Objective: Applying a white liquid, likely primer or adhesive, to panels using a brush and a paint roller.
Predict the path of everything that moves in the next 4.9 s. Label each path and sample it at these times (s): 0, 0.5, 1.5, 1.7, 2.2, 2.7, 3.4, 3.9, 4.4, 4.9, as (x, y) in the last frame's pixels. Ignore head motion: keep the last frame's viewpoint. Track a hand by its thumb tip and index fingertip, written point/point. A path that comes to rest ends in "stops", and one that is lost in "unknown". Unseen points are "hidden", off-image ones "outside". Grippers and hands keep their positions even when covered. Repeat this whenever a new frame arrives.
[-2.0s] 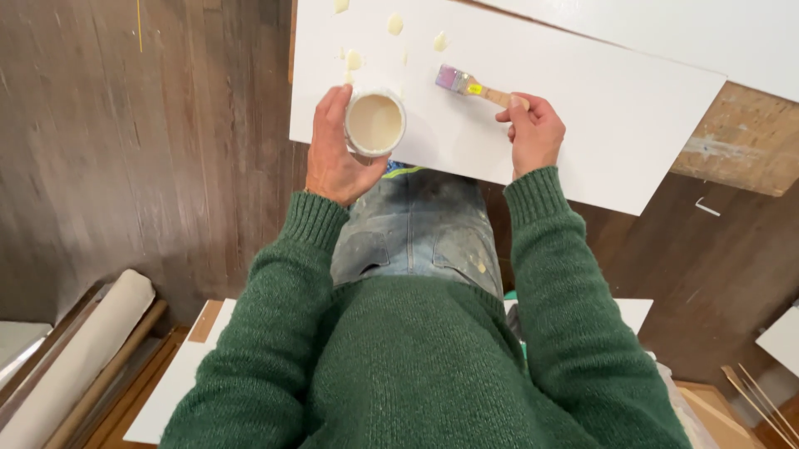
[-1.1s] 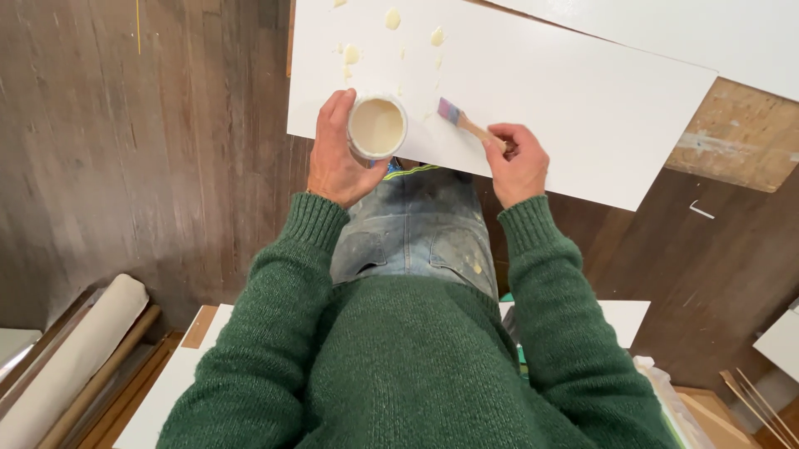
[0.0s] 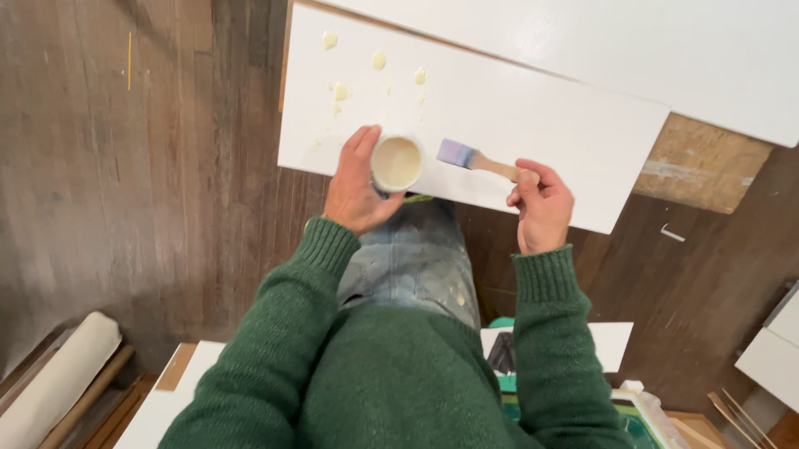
small white plastic jar: (396, 163) (397, 162) (401, 158) (406, 158) (426, 161) (406, 156) (401, 167) (411, 173) (421, 175) (415, 172)
wooden-handled paintbrush with purple bristles: (488, 165) (469, 176) (496, 112) (494, 155) (463, 165) (491, 114) (484, 183) (486, 188) (481, 182) (522, 121)
left hand: (400, 191)/(374, 130) (401, 187)/(375, 122) (403, 186)/(377, 122) (405, 186)/(384, 122) (422, 189)/(407, 125) (407, 187)/(384, 125) (403, 192)/(382, 131) (408, 197)/(394, 137) (417, 203)/(409, 139) (413, 198)/(400, 136)
right hand: (520, 173)/(515, 164) (493, 170)/(491, 166) (524, 110)/(520, 107) (530, 148)/(525, 142) (496, 161)/(491, 155) (523, 115)/(518, 112) (511, 183)/(507, 178) (523, 185)/(519, 178) (520, 180)/(513, 174) (552, 128)/(546, 124)

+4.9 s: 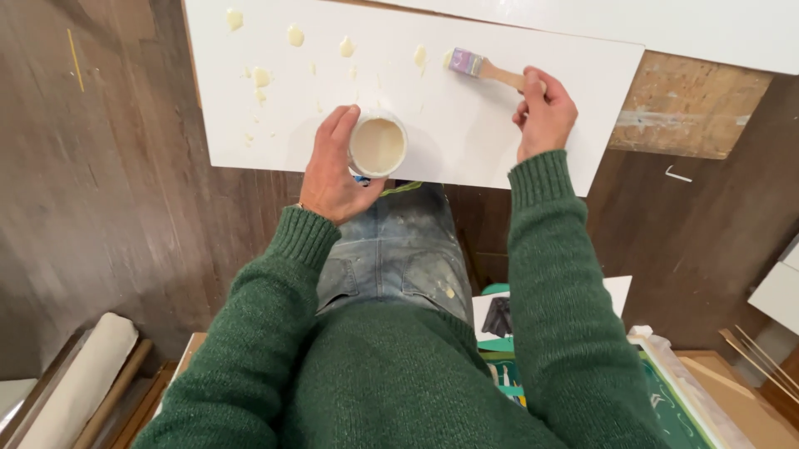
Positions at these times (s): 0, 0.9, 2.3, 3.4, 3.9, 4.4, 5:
small white plastic jar: (377, 146) (384, 147) (373, 135) (382, 144) (375, 144) (350, 136) (362, 139)
wooden-handled paintbrush with purple bristles: (496, 74) (491, 154) (484, 80) (440, 143) (478, 139) (473, 123) (478, 99)
left hand: (381, 174)/(353, 108) (385, 171)/(359, 108) (385, 162)/(342, 103) (389, 169)/(352, 110) (382, 170)/(344, 112) (365, 161)/(317, 108) (374, 165)/(329, 110)
right hand: (529, 78)/(523, 74) (523, 155)/(519, 149) (520, 76)/(512, 73) (475, 136)/(469, 129) (512, 132)/(506, 128) (501, 118)/(497, 114) (510, 95)/(506, 91)

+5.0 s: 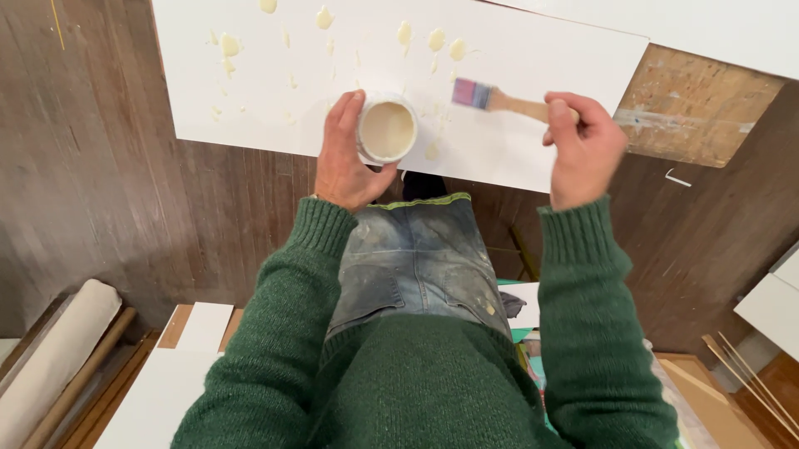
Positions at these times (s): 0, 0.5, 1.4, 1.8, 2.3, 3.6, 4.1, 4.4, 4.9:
small white plastic jar: (386, 130) (447, 140) (421, 132) (429, 131) (469, 139) (416, 135) (436, 143) (450, 145) (446, 138)
wooden-handled paintbrush with purple bristles: (514, 105) (484, 143) (541, 101) (542, 119) (500, 146) (511, 159) (528, 164) (481, 153) (568, 117)
left hand: (394, 158)/(358, 95) (439, 167)/(426, 99) (423, 159)/(395, 94) (428, 156)/(404, 91) (458, 164)/(452, 100) (420, 161)/(391, 98) (433, 168)/(416, 104) (442, 170)/(434, 106) (444, 164)/(427, 98)
right hand: (550, 106)/(545, 100) (513, 142)/(510, 133) (579, 101)/(574, 97) (574, 119)/(570, 114) (529, 143)/(528, 135) (546, 164)/(546, 158) (564, 172)/(566, 163) (508, 153)/(507, 145) (598, 124)/(595, 117)

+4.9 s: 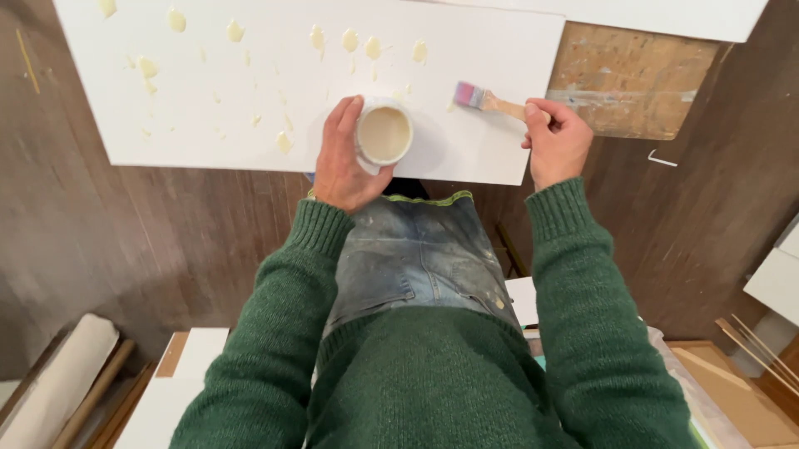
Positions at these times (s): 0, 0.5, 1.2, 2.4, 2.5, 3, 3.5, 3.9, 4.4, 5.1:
small white plastic jar: (383, 135) (382, 134) (395, 133) (406, 135) (411, 138) (398, 132) (391, 131) (399, 136) (396, 130) (366, 127)
wooden-handled paintbrush with purple bristles: (502, 106) (482, 113) (428, 134) (482, 144) (457, 149) (508, 137) (503, 146) (501, 142) (466, 138) (462, 160)
left hand: (389, 161)/(356, 98) (388, 159)/(355, 97) (394, 162)/(368, 97) (405, 163)/(382, 98) (409, 166)/(389, 100) (400, 160)/(375, 97) (393, 156)/(364, 92) (396, 158)/(372, 97) (395, 159)/(371, 95) (374, 153)/(336, 91)
right hand: (529, 109)/(528, 104) (517, 110)/(515, 106) (455, 129)/(454, 122) (518, 142)/(519, 136) (483, 146)/(486, 140) (539, 141)/(537, 135) (536, 145)/(539, 140) (541, 137)/(541, 132) (497, 139)/(495, 132) (491, 159)/(492, 152)

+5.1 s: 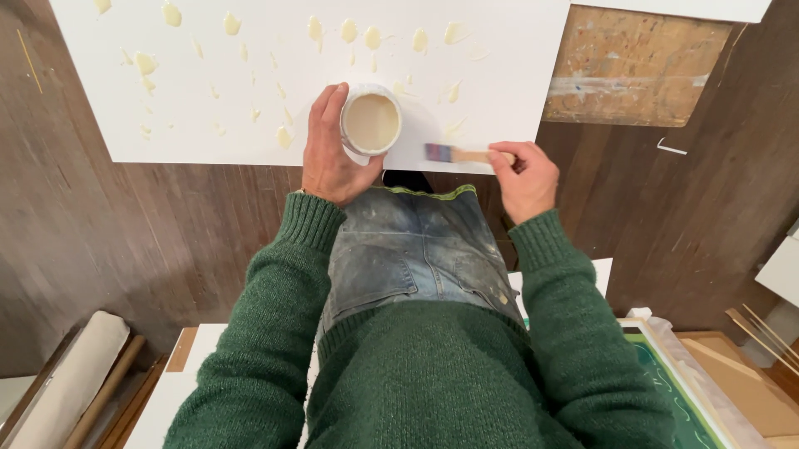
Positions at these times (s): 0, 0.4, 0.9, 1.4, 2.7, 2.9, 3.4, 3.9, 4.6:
small white plastic jar: (371, 122) (381, 127) (390, 128) (387, 129) (394, 125) (397, 123) (397, 125) (405, 128) (400, 123)
wooden-handled paintbrush with purple bristles: (469, 156) (511, 140) (460, 118) (533, 78) (526, 62) (549, 51) (546, 71) (448, 136) (523, 106)
left hand: (379, 149)/(339, 86) (384, 154)/(353, 88) (389, 155)/(365, 91) (391, 151)/(362, 88) (395, 154)/(370, 86) (397, 153)/(373, 85) (398, 154)/(373, 86) (400, 156)/(383, 89) (400, 152)/(374, 85)
right hand: (499, 155)/(500, 148) (545, 142)/(546, 135) (498, 115)/(496, 108) (562, 75)/(562, 73) (566, 68)/(561, 66) (584, 53)/(583, 51) (579, 74)/(579, 73) (479, 133)/(483, 125) (554, 106)/(553, 104)

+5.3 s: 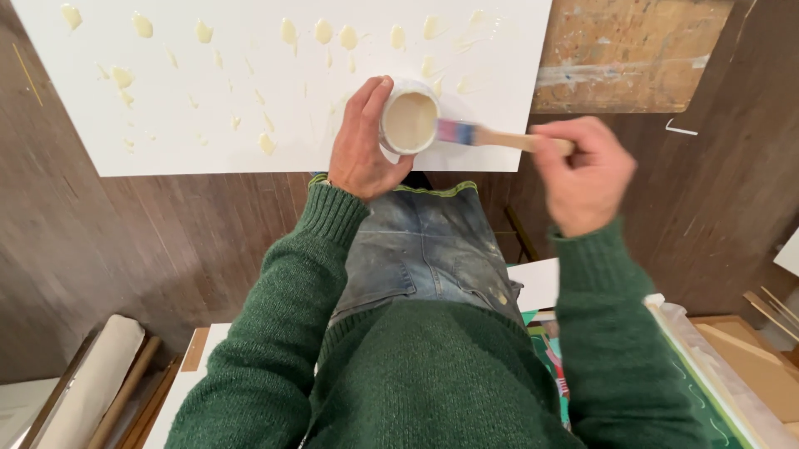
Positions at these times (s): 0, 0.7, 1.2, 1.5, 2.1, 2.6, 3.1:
small white plastic jar: (409, 120) (405, 113) (405, 119) (409, 129) (380, 117) (364, 115) (347, 106)
wooden-handled paintbrush with purple bristles: (503, 138) (528, 135) (534, 143) (503, 147) (501, 134) (504, 136) (413, 117)
left hand: (407, 152)/(385, 83) (407, 145)/(379, 78) (407, 148)/(378, 82) (405, 156)/(387, 88) (384, 146)/(350, 80) (370, 143)/(329, 76) (359, 139)/(301, 57)
right hand: (540, 137)/(543, 132) (559, 136)/(561, 132) (557, 144)/(561, 138) (542, 148)/(546, 141) (530, 135)/(533, 129) (538, 135)/(542, 130) (460, 121)/(457, 115)

